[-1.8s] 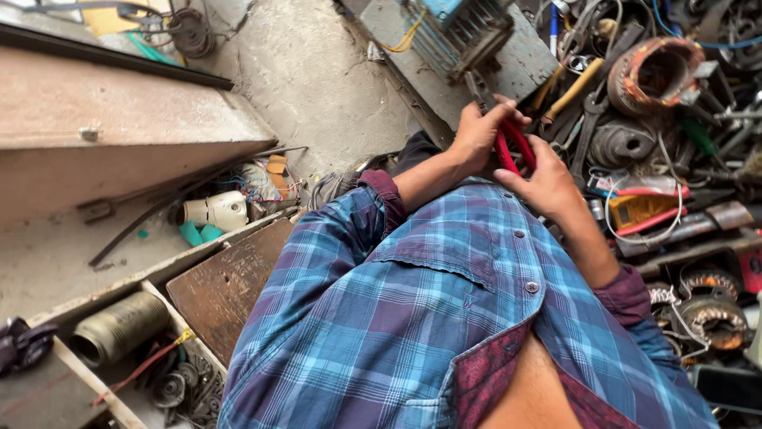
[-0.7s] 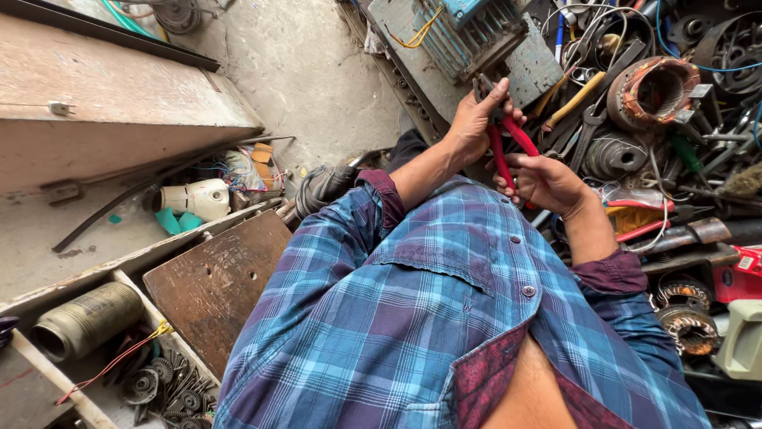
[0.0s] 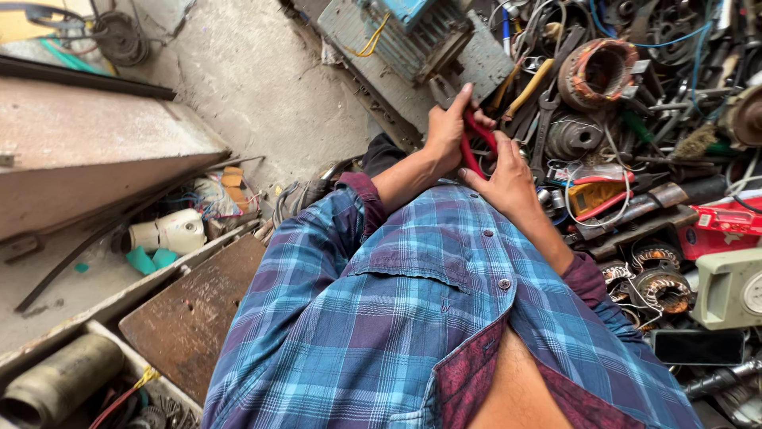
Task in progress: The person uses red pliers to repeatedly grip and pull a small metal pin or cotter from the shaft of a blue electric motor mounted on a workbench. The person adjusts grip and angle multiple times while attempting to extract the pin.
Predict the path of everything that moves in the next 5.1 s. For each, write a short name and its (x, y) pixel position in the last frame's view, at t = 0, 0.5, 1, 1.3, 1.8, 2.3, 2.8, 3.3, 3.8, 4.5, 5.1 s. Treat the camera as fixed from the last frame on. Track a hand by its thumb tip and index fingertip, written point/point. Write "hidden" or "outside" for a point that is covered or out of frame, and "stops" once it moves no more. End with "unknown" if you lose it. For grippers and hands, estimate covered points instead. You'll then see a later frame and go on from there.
red-handled pliers: (469, 126) (469, 144) (487, 139) (486, 147) (480, 147) (480, 145) (484, 138) (477, 133) (481, 134) (488, 164) (470, 125)
left hand: (468, 84)/(474, 105) (472, 96)/(477, 116) (488, 116)/(487, 125) (494, 119)/(490, 127) (490, 118)/(482, 126) (484, 116)/(483, 132) (483, 107)/(487, 122) (472, 101)/(490, 109) (476, 106)/(485, 123) (442, 108)/(440, 115) (422, 115)/(422, 122)
right hand: (465, 173)/(498, 132) (487, 153)/(465, 159) (493, 172)/(526, 145) (483, 188)/(518, 161) (486, 170)/(473, 166) (475, 161)/(495, 135) (509, 142)/(499, 141) (473, 157)/(473, 150) (481, 163)/(481, 165) (486, 192)/(491, 191) (477, 150)/(473, 150)

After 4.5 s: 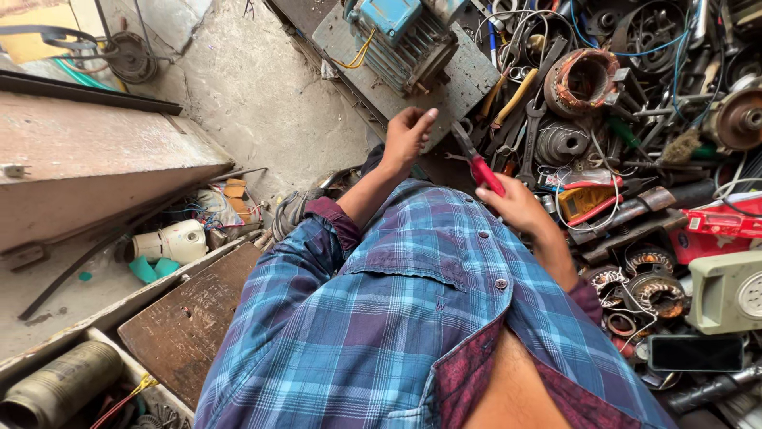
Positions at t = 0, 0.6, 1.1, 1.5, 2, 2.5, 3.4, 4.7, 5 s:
red-handled pliers: (480, 167) (462, 130) (496, 137) (490, 152) (546, 213) (513, 215) (512, 235) (598, 252) (598, 252)
long thin metal bolt: (430, 86) (426, 83) (450, 106) (450, 106) (450, 106) (450, 106) (450, 106) (513, 158) (512, 156)
left hand: (433, 113)/(431, 121) (413, 120)/(413, 128) (403, 120)/(404, 126) (421, 115)/(422, 123) (446, 95)/(441, 112) (448, 107)/(444, 130) (456, 143)/(451, 147) (425, 87)/(417, 103) (422, 88)/(418, 99)
right hand: (478, 194)/(484, 194) (467, 153)/(464, 153) (496, 164)/(508, 150) (493, 172)/(499, 160) (530, 224)/(538, 221) (495, 234)/(507, 230) (495, 220)/(508, 217) (522, 157)/(506, 183) (513, 161)/(500, 183)

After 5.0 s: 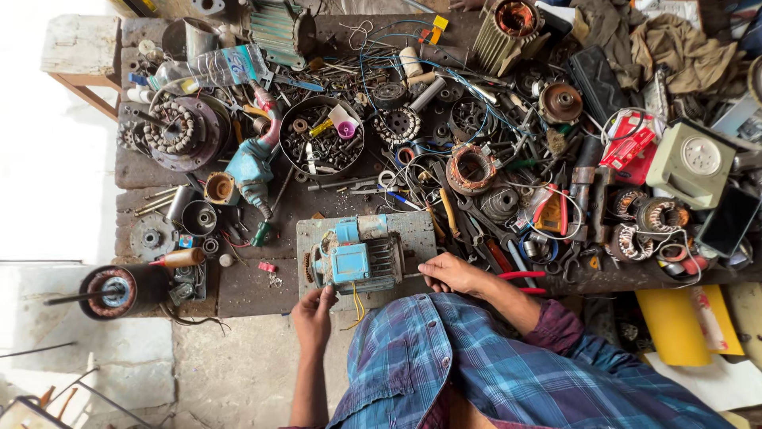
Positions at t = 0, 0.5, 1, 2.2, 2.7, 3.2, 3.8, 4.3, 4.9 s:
red-handled pliers: (511, 281) (511, 281) (511, 281) (511, 281) (511, 281) (511, 281) (453, 274) (426, 286) (399, 319)
long thin metal bolt: (413, 275) (405, 280) (397, 284) (341, 284) stops
left hand: (328, 290)/(334, 295) (317, 294)/(329, 304) (304, 303)/(321, 309) (302, 298)/(302, 301) (296, 299)/(299, 302) (305, 303)/(303, 303) (328, 314)/(326, 312) (368, 307)/(369, 305) (386, 290)/(389, 288)
right hand: (421, 269)/(430, 287) (413, 276)/(421, 291) (404, 284)/(415, 297) (414, 289)/(420, 271) (459, 299)/(453, 279) (459, 298)/(457, 284) (454, 302)/(452, 284) (448, 287)/(446, 276) (439, 316)/(426, 308)

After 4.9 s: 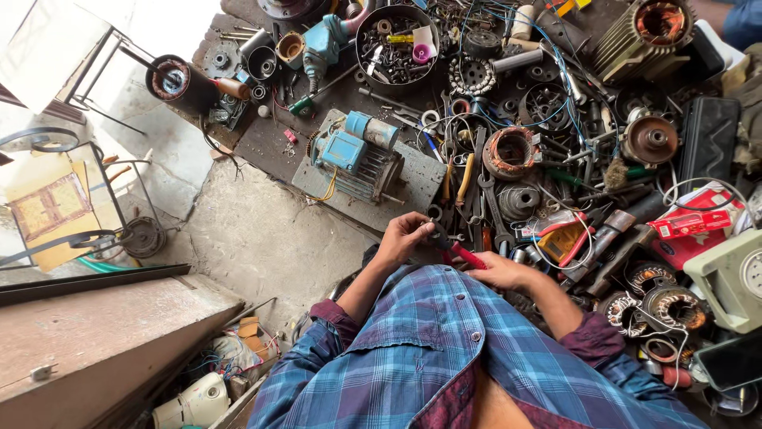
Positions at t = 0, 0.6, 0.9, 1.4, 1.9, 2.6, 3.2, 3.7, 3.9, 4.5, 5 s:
red-handled pliers: (456, 249) (450, 234) (451, 232) (444, 229) (445, 230) (449, 223) (459, 227) (472, 229) (475, 229) (469, 234) (477, 229)
long thin metal bolt: (393, 199) (393, 199) (393, 199) (393, 199) (395, 202) (395, 202) (393, 206) (399, 204) (401, 201) (399, 195) (408, 197)
left hand: (431, 224)/(432, 225) (418, 214)/(420, 206) (414, 211)/(416, 204) (410, 206)/(414, 204) (410, 207)/(416, 202) (410, 206)/(416, 199) (460, 246)/(458, 212) (468, 240)/(459, 223) (467, 233)/(461, 223) (464, 227)/(460, 215) (466, 223)/(466, 215)
right hand: (464, 275)/(453, 262) (459, 255)/(453, 249) (459, 252)/(459, 250) (457, 252)/(455, 250) (461, 247)/(467, 251) (456, 239)/(464, 239) (463, 244)/(473, 220) (477, 243)/(484, 217) (475, 243)/(481, 212) (473, 222)/(468, 227) (483, 238)/(472, 241)

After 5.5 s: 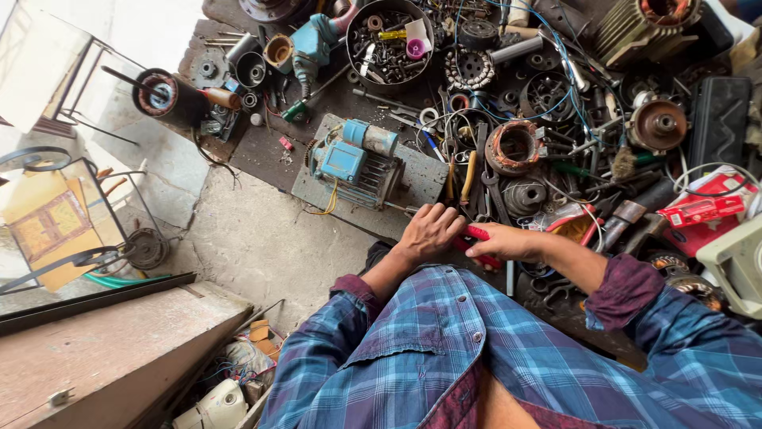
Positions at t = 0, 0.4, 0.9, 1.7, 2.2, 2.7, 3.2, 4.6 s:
red-handled pliers: (472, 237) (464, 237) (465, 237) (442, 233) (448, 236) (451, 243) (447, 242) (434, 241)
long thin metal bolt: (395, 206) (394, 207) (394, 207) (388, 208) (392, 211) (396, 215) (399, 211) (375, 213)
left hand: (457, 230)/(459, 219) (462, 241)/(454, 224) (457, 235)/(458, 223) (314, 187)/(285, 183) (271, 179)/(280, 166) (271, 177)/(285, 161) (279, 181)/(299, 163) (421, 232)/(428, 233)
right hand: (468, 255)/(468, 249) (475, 252)/(475, 215) (471, 234)/(464, 249) (457, 253)/(462, 226) (459, 262)/(463, 236) (458, 265)/(462, 243) (455, 266)/(459, 250) (442, 260)/(445, 240)

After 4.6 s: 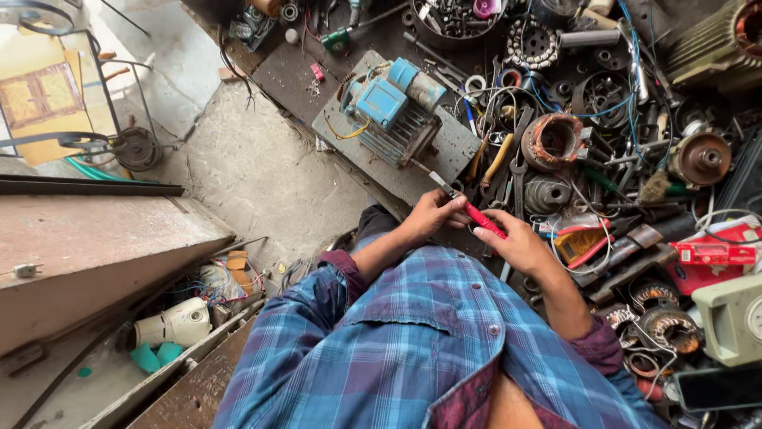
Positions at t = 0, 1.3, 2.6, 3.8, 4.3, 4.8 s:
red-handled pliers: (472, 211) (485, 209) (483, 200) (505, 201) (523, 236) (483, 210)
left hand: (462, 198)/(465, 202) (477, 211)/(487, 194) (476, 196)/(471, 181) (406, 195)/(402, 191) (453, 202)/(452, 187) (465, 196)/(466, 190)
right hand: (477, 231)/(482, 213) (490, 227)/(507, 198) (494, 217)/(505, 183) (533, 216)/(538, 203) (519, 258)/(522, 245) (499, 242)/(489, 214)

